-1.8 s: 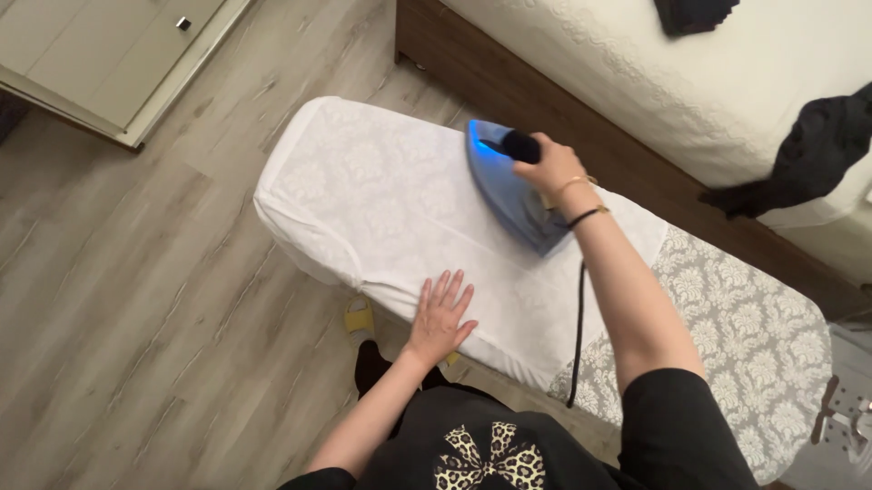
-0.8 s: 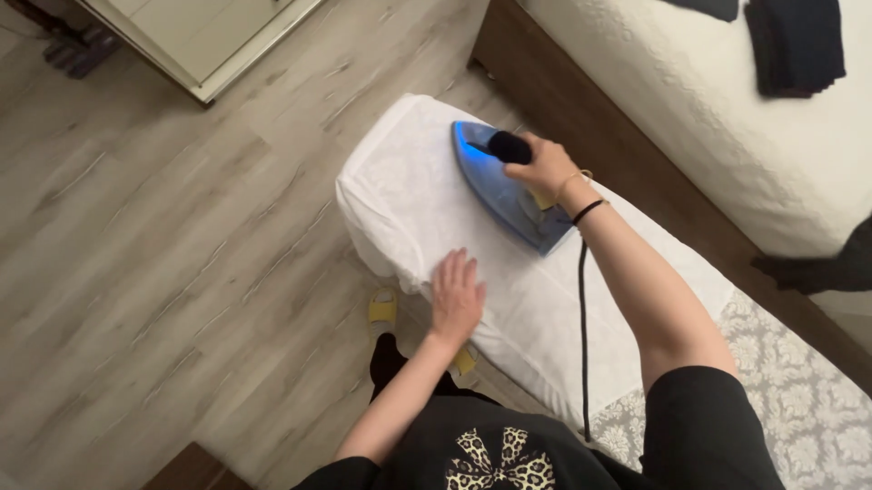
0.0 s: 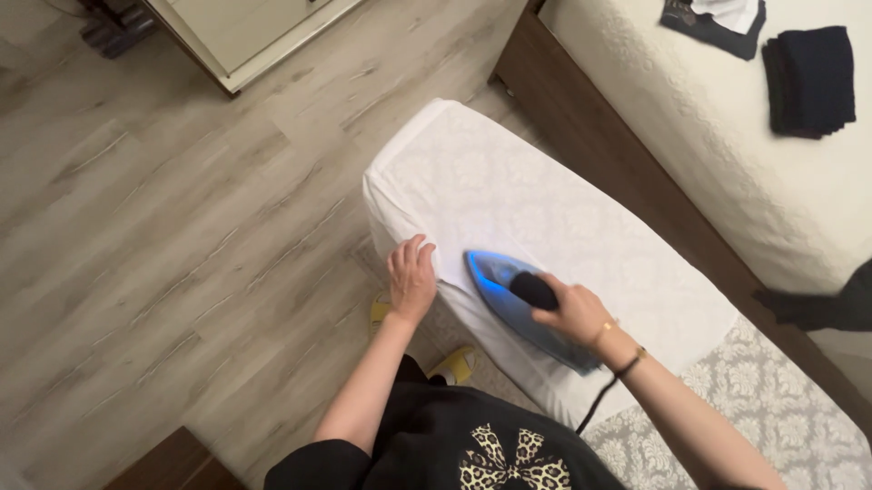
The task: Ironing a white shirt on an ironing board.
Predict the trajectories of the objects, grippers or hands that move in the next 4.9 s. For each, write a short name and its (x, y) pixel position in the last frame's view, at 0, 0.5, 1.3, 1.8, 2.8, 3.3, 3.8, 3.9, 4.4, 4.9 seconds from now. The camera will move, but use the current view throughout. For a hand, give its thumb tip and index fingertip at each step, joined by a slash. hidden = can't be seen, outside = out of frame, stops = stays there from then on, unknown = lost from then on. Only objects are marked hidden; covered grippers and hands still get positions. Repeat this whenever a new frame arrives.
blue steam iron: (529, 310) (446, 192) (643, 296) (714, 295) (841, 388) outside outside outside (870, 447) (870, 447)
white shirt: (531, 259) (531, 259) (531, 259) (531, 259) (531, 259) (531, 259) (531, 259) (531, 259) (580, 278) (567, 277)
left hand: (429, 258)/(431, 244) (431, 241)/(428, 227) (557, 289)/(553, 244) (567, 298)/(564, 256) (802, 407)/(794, 394) outside (785, 475)/(796, 441) (753, 439)/(764, 415) (451, 172)/(434, 157) (423, 167)/(412, 166)
right hand: (534, 313)/(536, 278) (447, 177)/(457, 151) (629, 296)/(646, 272) (710, 279)/(726, 276) (785, 372)/(794, 378) outside (795, 442)/(812, 461) (793, 441)/(826, 477) (686, 372)/(695, 388) (668, 377)/(673, 383)

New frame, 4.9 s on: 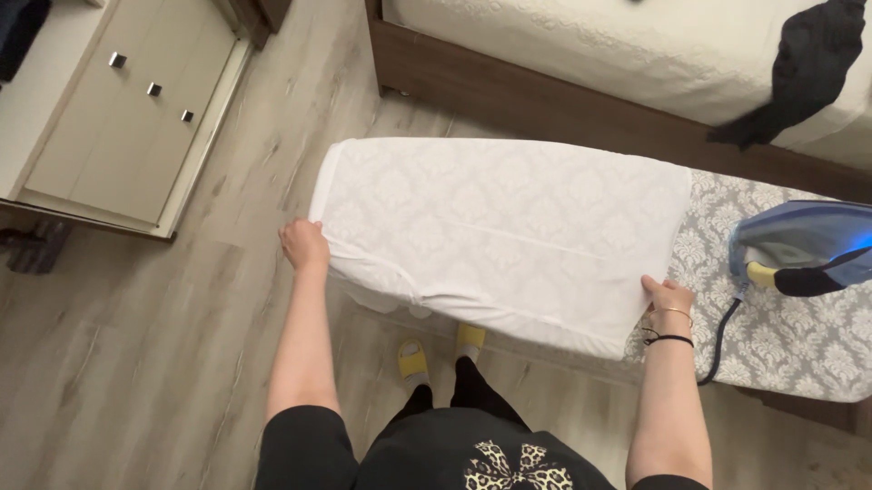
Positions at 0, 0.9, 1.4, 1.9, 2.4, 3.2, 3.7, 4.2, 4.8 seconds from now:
white shirt: (501, 242) (480, 262) (476, 253) (467, 258) (475, 254) (495, 244) (465, 243) (454, 252) (472, 239)
left hand: (319, 224)/(309, 228) (304, 354)/(296, 360) (324, 158)/(302, 160) (334, 152)/(327, 159) (299, 256)/(287, 255) (325, 266)/(319, 264) (462, 260)/(451, 223) (525, 300)/(523, 255) (581, 292)/(584, 275)
right hand: (643, 275)/(652, 278) (629, 398)/(627, 392) (640, 205)/(656, 206) (629, 185)/(640, 190) (623, 312)/(638, 316) (669, 333)/(669, 347) (635, 225)/(645, 240) (630, 206)/(638, 208) (656, 281)/(677, 272)

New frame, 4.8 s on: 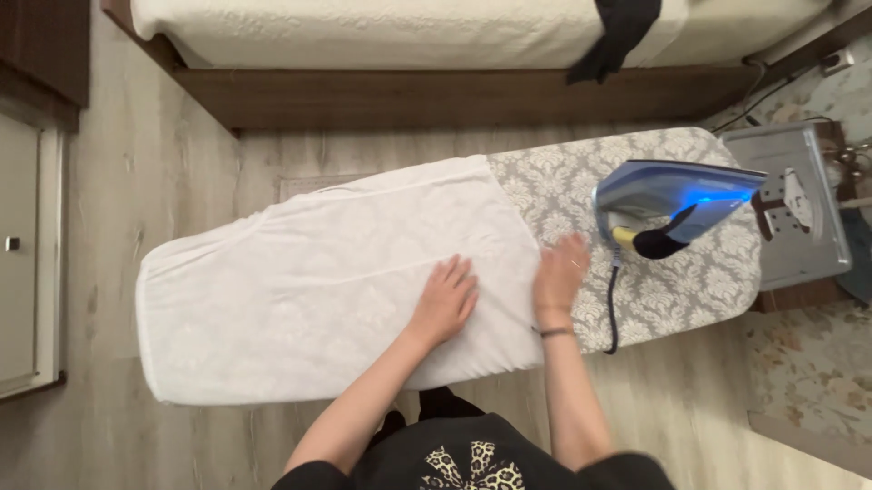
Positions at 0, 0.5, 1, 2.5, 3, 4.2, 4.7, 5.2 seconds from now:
blue steam iron: (673, 204) (675, 199) (458, 289) (193, 319) (182, 314) (289, 266) (299, 305) (341, 234)
white shirt: (347, 286) (347, 286) (347, 286) (367, 290) (372, 290) (350, 298) stops
left hand: (473, 297)/(472, 277) (661, 289)/(653, 237) (498, 302)/(488, 289) (184, 357)/(183, 359) (189, 360)/(190, 356) (301, 325)/(270, 303) (312, 324)/(273, 301) (319, 323)/(280, 301)
right hand: (545, 251)/(560, 237) (670, 242)/(671, 223) (509, 277)/(521, 252) (195, 290)/(196, 258) (181, 286)/(183, 252) (296, 241)/(293, 203) (317, 285)/(310, 248) (345, 207)/(352, 177)

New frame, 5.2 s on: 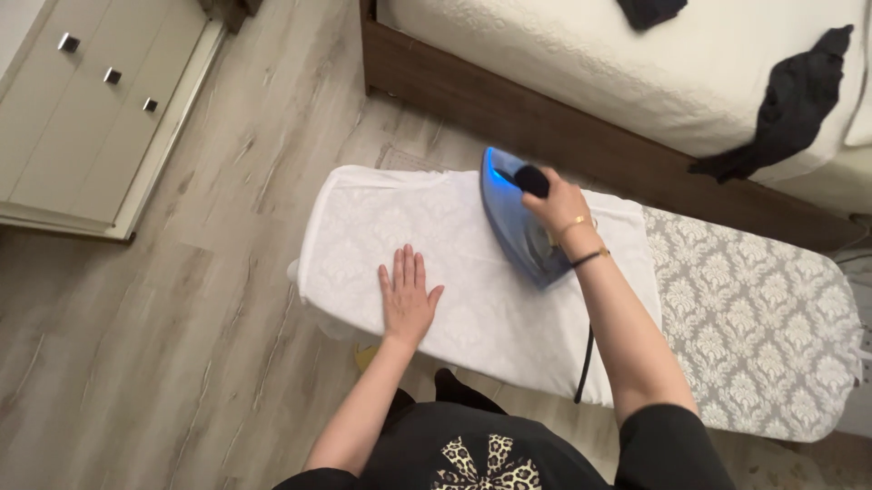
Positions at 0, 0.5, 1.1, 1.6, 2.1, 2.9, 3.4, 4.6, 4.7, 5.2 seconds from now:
blue steam iron: (525, 218) (550, 287) (587, 326) (673, 291) (639, 245) (615, 268) (611, 334) (368, 260) (372, 272) (552, 269)
left hand: (442, 287)/(416, 254) (488, 296)/(464, 256) (512, 302)/(493, 260) (520, 303)/(503, 260) (519, 304)/(507, 261) (511, 299)/(491, 257) (484, 307)/(469, 267) (335, 323)/(303, 294) (345, 312)/(320, 284) (555, 269)/(549, 274)
right hand: (525, 196)/(536, 173) (553, 283)/(562, 247) (591, 310)/(607, 283) (687, 277)/(703, 259) (660, 245)/(658, 213) (627, 269)/(625, 241) (627, 349)/(618, 313) (360, 249)/(370, 222) (364, 271)/(368, 241) (543, 268)/(553, 247)

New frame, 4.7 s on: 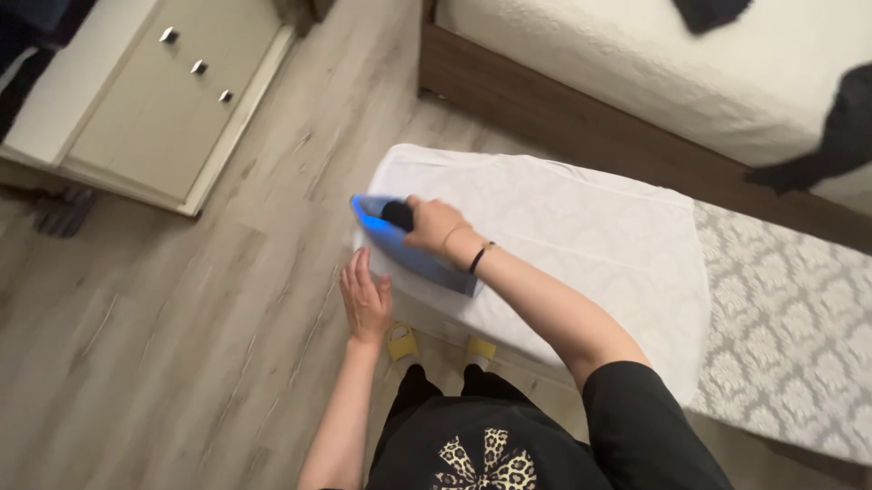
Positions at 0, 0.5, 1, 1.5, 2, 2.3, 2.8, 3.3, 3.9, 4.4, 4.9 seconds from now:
blue steam iron: (413, 242) (595, 253) (869, 240) (837, 305) (825, 298) stops
white shirt: (538, 265) (538, 265) (538, 265) (538, 265) (538, 265) (490, 251) (502, 228) (496, 265) (480, 277) (459, 334) (460, 275)
left hand: (386, 274)/(365, 247) (592, 249)/(585, 256) (859, 310)/(846, 281) (802, 366)/(819, 323) (500, 161)/(481, 129) (390, 139)/(362, 142) (327, 110)/(326, 116) (381, 266)/(373, 266) (383, 214)/(379, 216) (341, 267)/(354, 254) (330, 197)/(338, 190)
right hand: (405, 240)/(411, 213) (580, 251)/(591, 232) (834, 279)/(859, 281) (795, 323)/(798, 326) (676, 210)/(687, 205) (642, 189)/(661, 201) (669, 202)/(676, 209) (642, 301)/(649, 300) (574, 240)/(575, 235) (593, 340)/(589, 330) (629, 302)/(624, 294)

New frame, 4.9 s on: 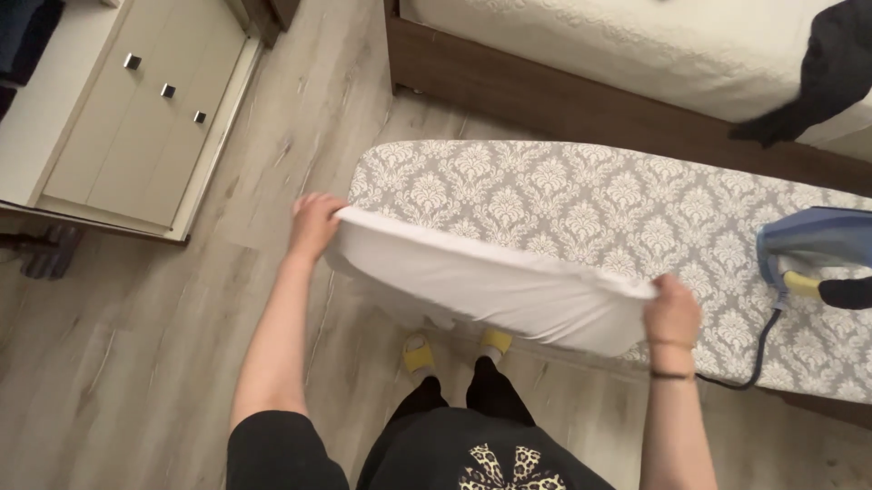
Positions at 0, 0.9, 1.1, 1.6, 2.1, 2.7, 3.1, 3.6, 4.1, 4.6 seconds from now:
white shirt: (484, 283) (512, 266) (509, 271) (498, 260) (497, 264) (508, 257) (503, 254) (506, 253) (482, 256) (512, 254)
left hand: (341, 215)/(347, 207) (417, 157)/(421, 157) (487, 187)/(486, 182) (550, 209)/(551, 200) (552, 199)/(552, 189) (561, 196)/(561, 178) (545, 326)/(556, 305) (555, 365)/(577, 315) (608, 268)/(614, 222) (684, 275)/(685, 247)
right hand: (659, 292)/(653, 284) (683, 239)/(677, 234) (690, 236)/(684, 230) (609, 343)/(627, 352) (633, 327)/(657, 332) (678, 251)/(697, 254) (633, 345)/(652, 350) (647, 340)/(653, 356) (666, 226)/(672, 239) (699, 272)/(700, 279)

